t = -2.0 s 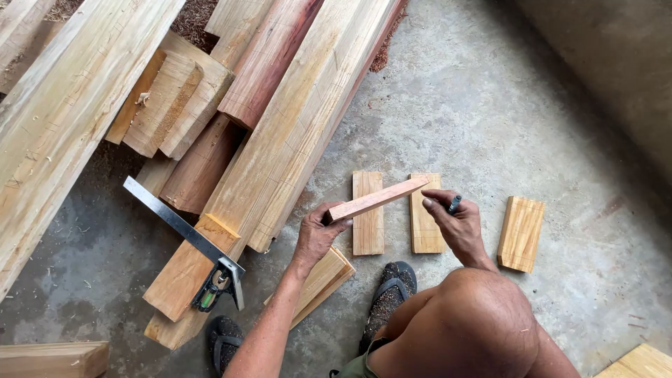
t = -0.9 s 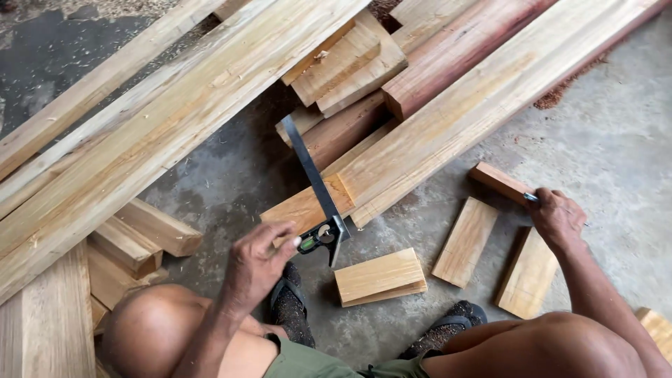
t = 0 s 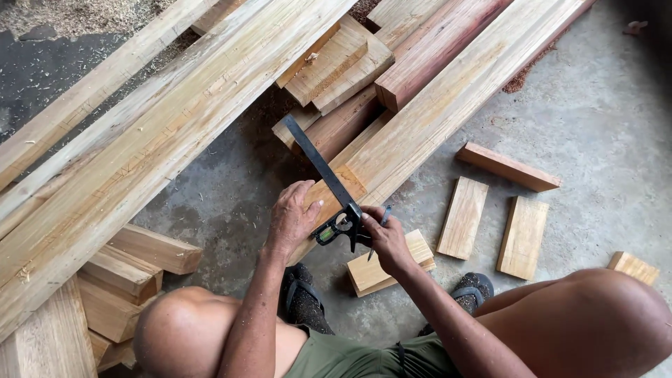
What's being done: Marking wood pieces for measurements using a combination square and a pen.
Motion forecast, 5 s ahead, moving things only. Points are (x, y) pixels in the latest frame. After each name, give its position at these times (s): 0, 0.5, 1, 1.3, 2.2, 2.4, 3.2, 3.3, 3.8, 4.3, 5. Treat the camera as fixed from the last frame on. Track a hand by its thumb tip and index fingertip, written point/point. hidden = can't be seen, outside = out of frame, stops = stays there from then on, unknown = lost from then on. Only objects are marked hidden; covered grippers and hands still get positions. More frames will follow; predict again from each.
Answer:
combination square: (335, 185) (333, 186) (334, 181) (338, 180) (342, 177) (343, 177) (345, 176) (344, 176) (343, 175) (338, 176) (336, 176)
blue pen: (381, 227) (382, 227) (385, 228) (384, 228) (386, 219) (386, 219) (390, 212) (389, 212) (392, 202) (368, 170) (359, 164)
left hand: (319, 202)/(310, 181) (323, 206)/(310, 180) (349, 230)/(331, 179) (341, 219)/(337, 188) (343, 209)/(348, 193) stops
right hand: (364, 215)/(356, 212) (364, 219)/(356, 212) (368, 216)/(360, 210) (366, 215)/(359, 207) (368, 210)/(358, 201) (369, 209)/(359, 201) (371, 210)/(359, 198) (370, 210)/(358, 198) (379, 194)/(372, 206) (356, 173)/(353, 164) (348, 171)/(344, 162)

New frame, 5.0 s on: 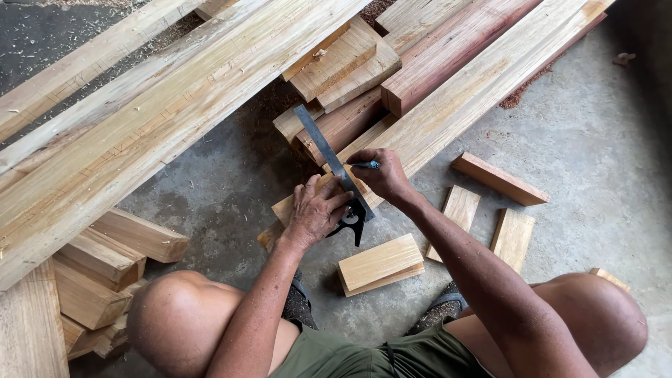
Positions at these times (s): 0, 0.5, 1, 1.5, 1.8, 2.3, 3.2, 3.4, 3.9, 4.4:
combination square: (341, 174) (343, 176) (348, 178) (414, 132) (373, 169) (275, 200) (289, 211) (281, 209) stops
blue pen: (364, 165) (390, 193) (390, 202) (454, 172) (414, 178) (329, 231) (339, 234) (341, 233) (345, 246) (340, 234)
orange-brown wood block: (317, 195) (318, 194) (323, 200) (320, 205) (308, 218) (308, 218) (309, 210) stops
left hand: (348, 210)/(352, 196) (347, 210)/(352, 196) (342, 203)/(343, 188) (322, 233)/(317, 185) (310, 189)/(293, 168) (277, 204)/(283, 189) (321, 229)/(317, 189) (337, 244)/(322, 192) (334, 245)/(329, 195) (337, 248)/(332, 194)
right hand: (353, 171)/(349, 161) (379, 202)/(372, 196) (377, 199)/(369, 196) (441, 158)/(432, 151) (395, 184)/(387, 178) (333, 246)/(313, 210) (341, 245)/(331, 222) (345, 237)/(331, 217) (350, 250)/(329, 226) (338, 246)/(331, 224)

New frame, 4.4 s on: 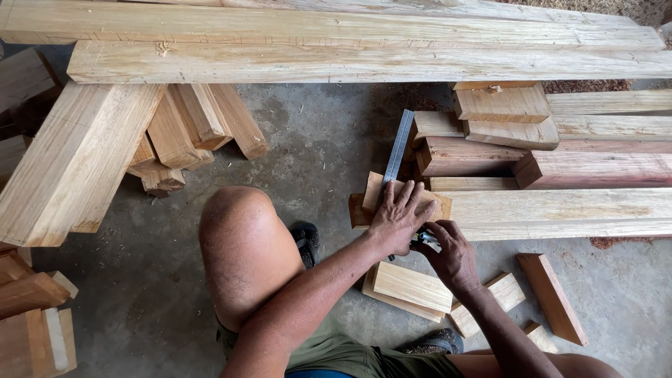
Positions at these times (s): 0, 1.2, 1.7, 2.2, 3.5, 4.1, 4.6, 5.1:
blue pen: (425, 237) (425, 240) (428, 237) (431, 237) (382, 163) (443, 199) (430, 235) (430, 234)
left hand: (402, 246)/(435, 202) (407, 241)/(435, 201) (407, 243)/(435, 202) (410, 239)/(438, 201) (404, 239)/(424, 209) (406, 230)/(438, 199) (400, 232)/(429, 196) (400, 238)/(430, 198)
right hand: (416, 246)/(424, 224) (417, 244)/(421, 224) (417, 243)/(425, 224) (419, 242)/(426, 221) (376, 174)/(383, 165) (431, 204)/(436, 201) (417, 244)/(422, 220) (415, 243)/(420, 220)

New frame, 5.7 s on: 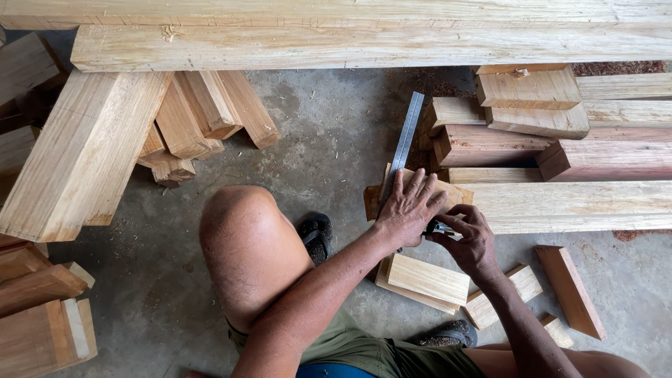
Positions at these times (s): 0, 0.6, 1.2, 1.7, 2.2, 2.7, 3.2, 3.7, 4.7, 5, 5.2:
combination square: (396, 169) (397, 169) (396, 168) (398, 158) (392, 166) (449, 167) (520, 214) outside (453, 196) (503, 192) (539, 206)
blue pen: (443, 228) (443, 228) (473, 184) (383, 167) (392, 144) (505, 245) (500, 276) (660, 326) (465, 263) (504, 269) (538, 282)
orange-brown wood block: (426, 192) (426, 193) (426, 196) (426, 195) (419, 196) (427, 192) (427, 192) (414, 190) (437, 202) stops
left hand: (415, 231)/(445, 191) (413, 234)/(444, 192) (413, 231)/(446, 190) (410, 234)/(422, 204) (411, 235)/(443, 191) (479, 233)/(462, 196) (521, 252)/(500, 221) (443, 236)/(474, 181) (445, 197)/(447, 180) (460, 216)/(466, 203) (467, 228)/(478, 218)
right hand: (430, 238)/(435, 215) (431, 238)/(435, 216) (477, 170)/(460, 170) (374, 176)/(386, 169) (387, 142)/(394, 135) (501, 221)/(485, 219) (510, 254)/(499, 240) (671, 299)/(664, 275) (461, 243)/(454, 230) (499, 247)/(494, 233) (537, 258)/(532, 243)

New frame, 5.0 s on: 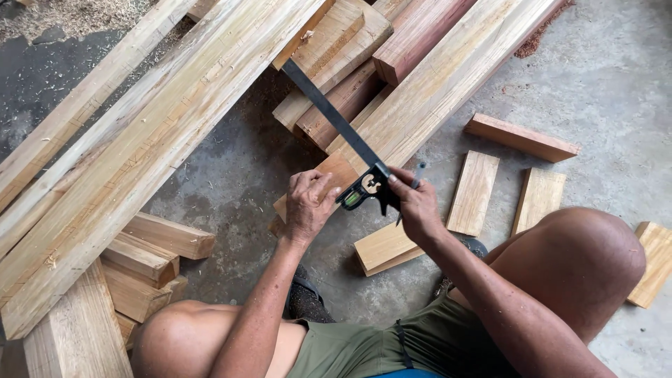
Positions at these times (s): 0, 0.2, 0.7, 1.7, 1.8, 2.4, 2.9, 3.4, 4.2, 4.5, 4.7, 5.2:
combination square: (353, 140) (378, 129) (375, 141) (328, 171) stops
blue pen: (412, 191) (434, 182) (429, 191) (378, 214) (378, 216) (376, 216) (375, 214) (377, 213) (398, 169) (358, 163) (351, 158) (354, 164)
left hand: (335, 190)/(331, 177) (353, 191)/(350, 178) (213, 172)/(242, 181) (338, 210)/(339, 191) (336, 208)/(339, 190) (334, 206)/(339, 188) (334, 205)/(340, 187) (335, 206)/(341, 188) (333, 206)/(337, 189) (332, 209)/(340, 193) stops
right hand: (390, 180)/(381, 172) (413, 167)/(405, 156) (412, 176)/(405, 165) (361, 202)/(353, 196) (361, 202)/(353, 197) (361, 204)/(353, 195) (361, 201)/(351, 193) (362, 201)/(350, 192) (400, 152)/(387, 168) (345, 164)/(347, 158) (342, 162)/(340, 155) (343, 171)/(342, 161)

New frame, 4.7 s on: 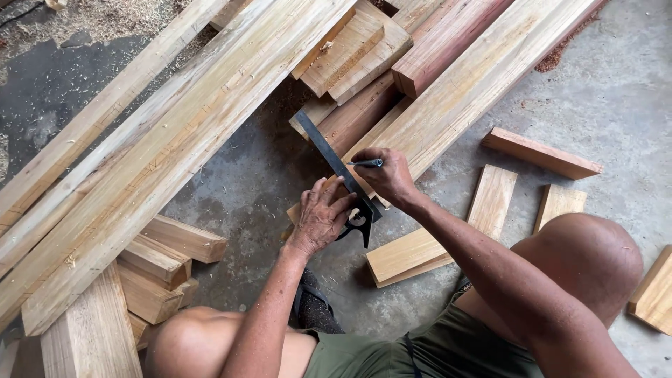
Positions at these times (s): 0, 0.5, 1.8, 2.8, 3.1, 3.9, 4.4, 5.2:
combination square: (345, 176) (344, 174) (344, 174) (344, 171) (331, 190) (288, 198) (262, 186) (305, 199)
blue pen: (366, 163) (369, 169) (382, 186) (386, 210) (359, 216) (335, 324) (355, 321) (317, 222)
left hand: (347, 213)/(354, 196) (348, 212)/(355, 196) (348, 208)/(354, 194) (347, 205)/(354, 191) (348, 242)/(331, 198) (298, 220)/(296, 200) (279, 206)/(267, 184) (326, 225)/(320, 206)
right hand: (357, 167)/(355, 159) (358, 175)/(357, 165) (371, 191)/(370, 183) (372, 199)/(368, 208) (348, 220)/(349, 221) (364, 219)/(374, 222) (351, 304)/(358, 298) (366, 228)/(348, 188)

